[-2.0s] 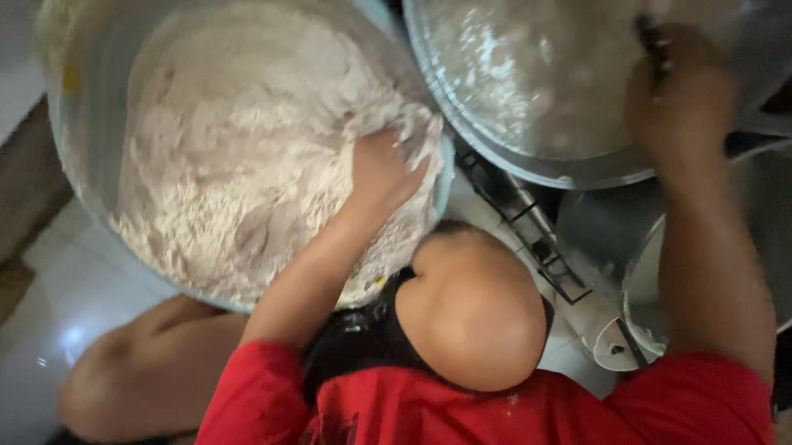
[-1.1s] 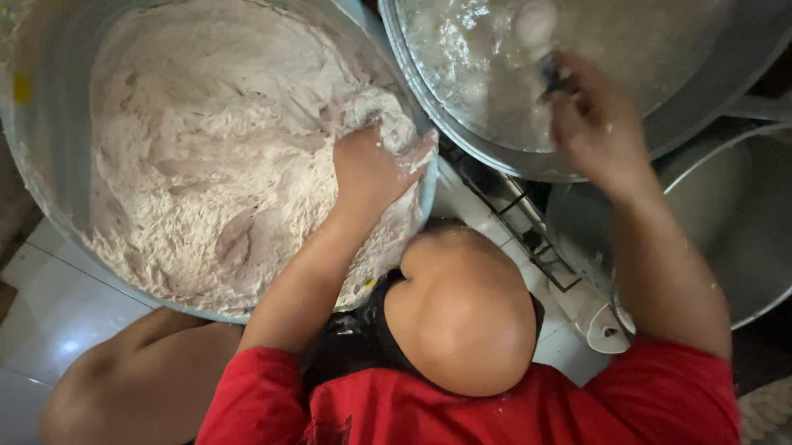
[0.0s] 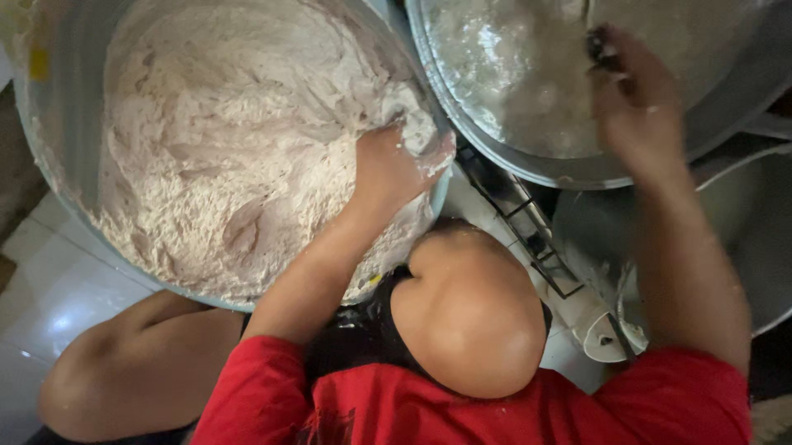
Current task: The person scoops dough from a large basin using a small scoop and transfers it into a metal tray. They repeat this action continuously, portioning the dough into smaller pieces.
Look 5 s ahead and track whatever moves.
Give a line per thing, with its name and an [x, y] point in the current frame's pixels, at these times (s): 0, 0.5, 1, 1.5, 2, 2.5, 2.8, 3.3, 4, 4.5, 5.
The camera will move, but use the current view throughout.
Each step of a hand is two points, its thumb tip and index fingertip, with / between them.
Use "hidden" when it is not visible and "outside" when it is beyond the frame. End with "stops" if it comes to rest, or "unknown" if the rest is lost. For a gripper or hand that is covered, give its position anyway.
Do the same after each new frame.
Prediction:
small white scoop with black handle: [594, 31] [450, 149] [584, 61] [416, 182] [413, 197] [383, 248] [381, 247] [548, 123] [570, 79] [469, 162] [552, 100]
left hand: [449, 140]/[421, 140] [445, 151]/[433, 136] [443, 155]/[428, 152] [412, 167]/[394, 154] [274, 191]/[246, 186] [234, 184]/[212, 193] [356, 141]/[320, 138] [227, 90]/[201, 90] [380, 147]/[364, 128] [441, 159]/[424, 141] [440, 144]/[415, 143]
right hand: [602, 73]/[603, 31] [480, 184]/[470, 153] [587, 102]/[593, 67] [459, 213]/[432, 172] [429, 223]/[406, 186] [402, 271]/[386, 235] [398, 270]/[389, 233] [534, 154]/[549, 125] [580, 104]/[585, 73] [489, 199]/[487, 164] [562, 148]/[566, 101]

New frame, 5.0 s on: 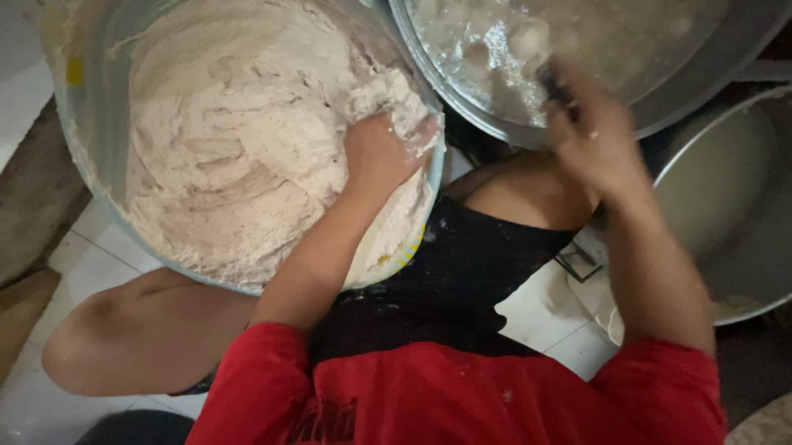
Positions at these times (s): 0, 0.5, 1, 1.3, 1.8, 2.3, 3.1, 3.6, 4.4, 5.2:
small white scoop with black handle: [541, 66] [454, 127] [548, 73] [514, 107] [464, 124] [575, 48] [548, 27] [617, 5] [477, 69] [422, 112]
left hand: [435, 122]/[412, 124] [440, 130]/[426, 121] [446, 131]/[422, 131] [440, 125]/[426, 123] [439, 133]/[417, 128] [428, 133]/[419, 122] [335, 94]/[291, 95] [428, 118]/[407, 113] [425, 106]/[399, 103] [421, 107]/[404, 94]
right hand: [556, 112]/[555, 65] [478, 167]/[473, 126] [558, 111]/[565, 72] [528, 141]/[527, 112] [494, 154]/[487, 121] [568, 91]/[565, 64] [544, 73]/[546, 36] [606, 38]/[611, 6] [509, 100]/[495, 70] [455, 141]/[441, 111]

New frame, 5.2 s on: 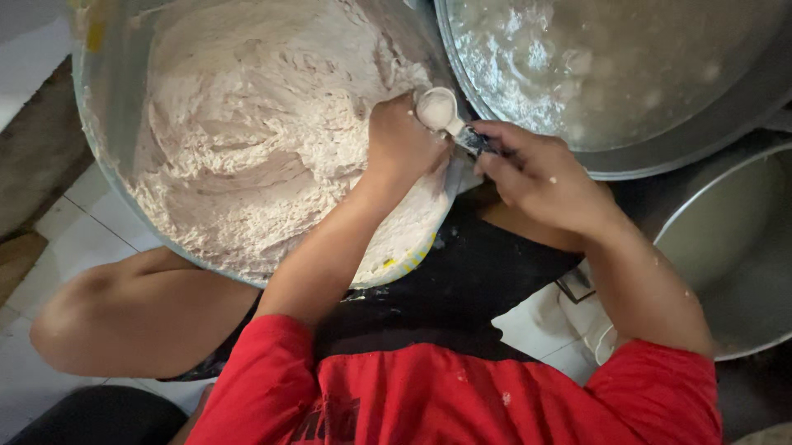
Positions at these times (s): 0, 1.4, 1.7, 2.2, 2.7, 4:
small white scoop with black handle: [455, 126] outside [602, 30] [470, 133] [598, 42] [468, 140]
left hand: [452, 119]/[436, 104] [442, 135]/[416, 117] [454, 114]/[434, 114] [459, 132]/[442, 115] [459, 117]/[442, 117] [455, 137]/[441, 119]
right hand: [486, 160]/[475, 128] [628, 17]/outside [603, 72]/[605, 52] [504, 165]/[493, 138] [597, 90]/[596, 60] [496, 177]/[488, 143]

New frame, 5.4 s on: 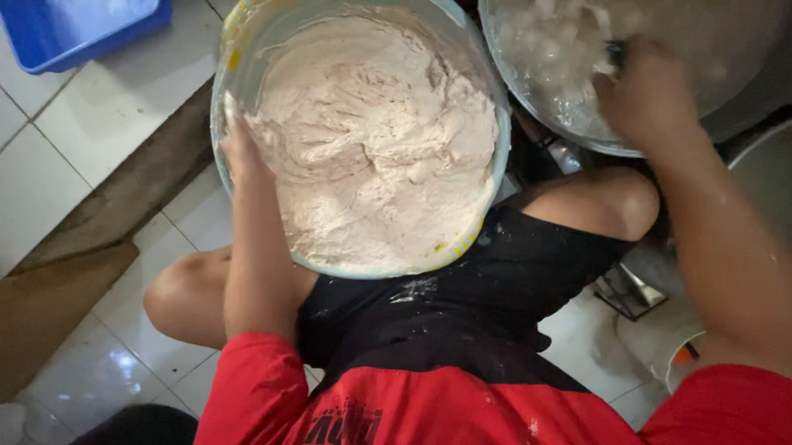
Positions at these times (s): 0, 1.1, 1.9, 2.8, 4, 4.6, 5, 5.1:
small white scoop with black handle: [606, 43] [503, 120] [577, 68] [640, 39] [677, 15] [492, 119] [582, 50] [589, 38]
left hand: [230, 97]/[245, 101] [487, 132]/[476, 120] [482, 119]/[473, 116] [486, 120]/[470, 122] [478, 137]/[463, 127] [487, 123]/[476, 116] [490, 131]/[459, 136] [491, 123]/[468, 133]
right hand: [591, 81]/[611, 56] [528, 145]/[519, 119] [582, 102]/[582, 80] [638, 63]/[641, 40] [677, 35]/[682, 8] [521, 141]/[513, 116] [590, 87]/[591, 58] [604, 67]/[609, 40]

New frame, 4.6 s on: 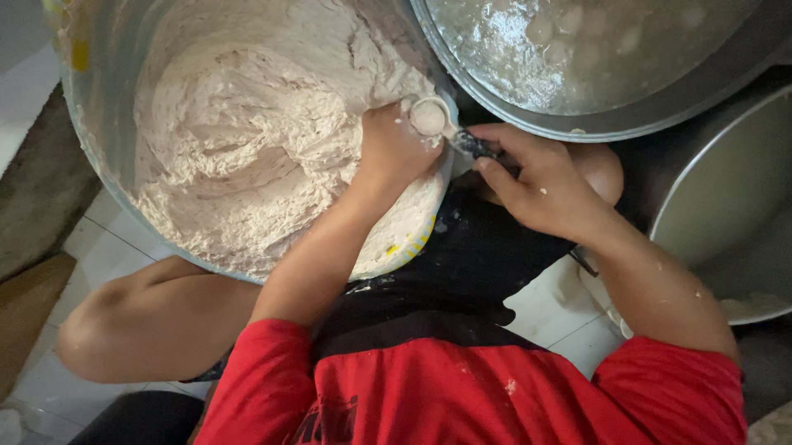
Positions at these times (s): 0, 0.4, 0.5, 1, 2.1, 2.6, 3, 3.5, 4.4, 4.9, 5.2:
small white scoop with black handle: [450, 132] [567, 31] [577, 14] [450, 139] [502, 75] [451, 125] [587, 3] [447, 130] [455, 123] [546, 1] outside
left hand: [446, 125]/[433, 115] [451, 131]/[414, 133] [452, 122]/[424, 131] [443, 131]/[433, 115] [434, 109]/[419, 95] [435, 120]/[421, 99] [439, 116]/[428, 112] [442, 120]/[433, 110] [439, 120]/[425, 110] [450, 133]/[415, 138] [434, 120]/[423, 117]
right hand: [484, 164]/[475, 130] [572, 82]/[577, 42] [592, 57]/[601, 19] [479, 169]/[469, 134] [532, 110]/[532, 88] [487, 154]/[473, 120] [592, 36]/outside [475, 161]/[466, 122] [490, 151]/[478, 116] [553, 52]/[549, 8] outside

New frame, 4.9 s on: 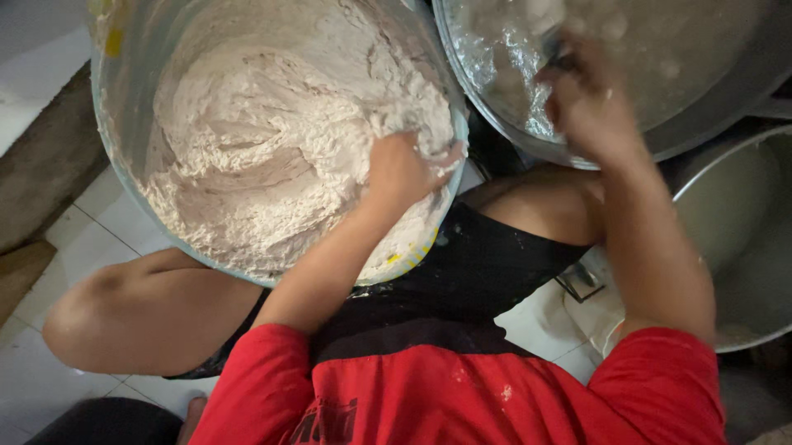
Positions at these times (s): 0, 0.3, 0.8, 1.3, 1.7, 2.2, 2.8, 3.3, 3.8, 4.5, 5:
small white scoop with black handle: [551, 37] [607, 10] [447, 151] [509, 1] [586, 4] [467, 120] [497, 31] [459, 116] [544, 29] [451, 135] [640, 33]
left hand: [457, 148]/[422, 151] [443, 134]/[432, 131] [450, 142]/[433, 129] [415, 200]/[376, 190] [420, 124]/[396, 107] [442, 117]/[426, 100] [447, 132]/[416, 124] [443, 117]/[431, 103] [455, 127]/[429, 126] [448, 129]/[438, 117] [410, 58]/[365, 35]
right hand: [555, 82]/[553, 43] [595, 34]/[593, 12] [473, 180]/[464, 147] [519, 30]/outside [580, 33]/outside [494, 154]/[494, 123] [508, 67]/[508, 27] [483, 145]/[479, 112] [552, 73]/[548, 48] [477, 165]/[471, 134] [639, 69]/[644, 31]

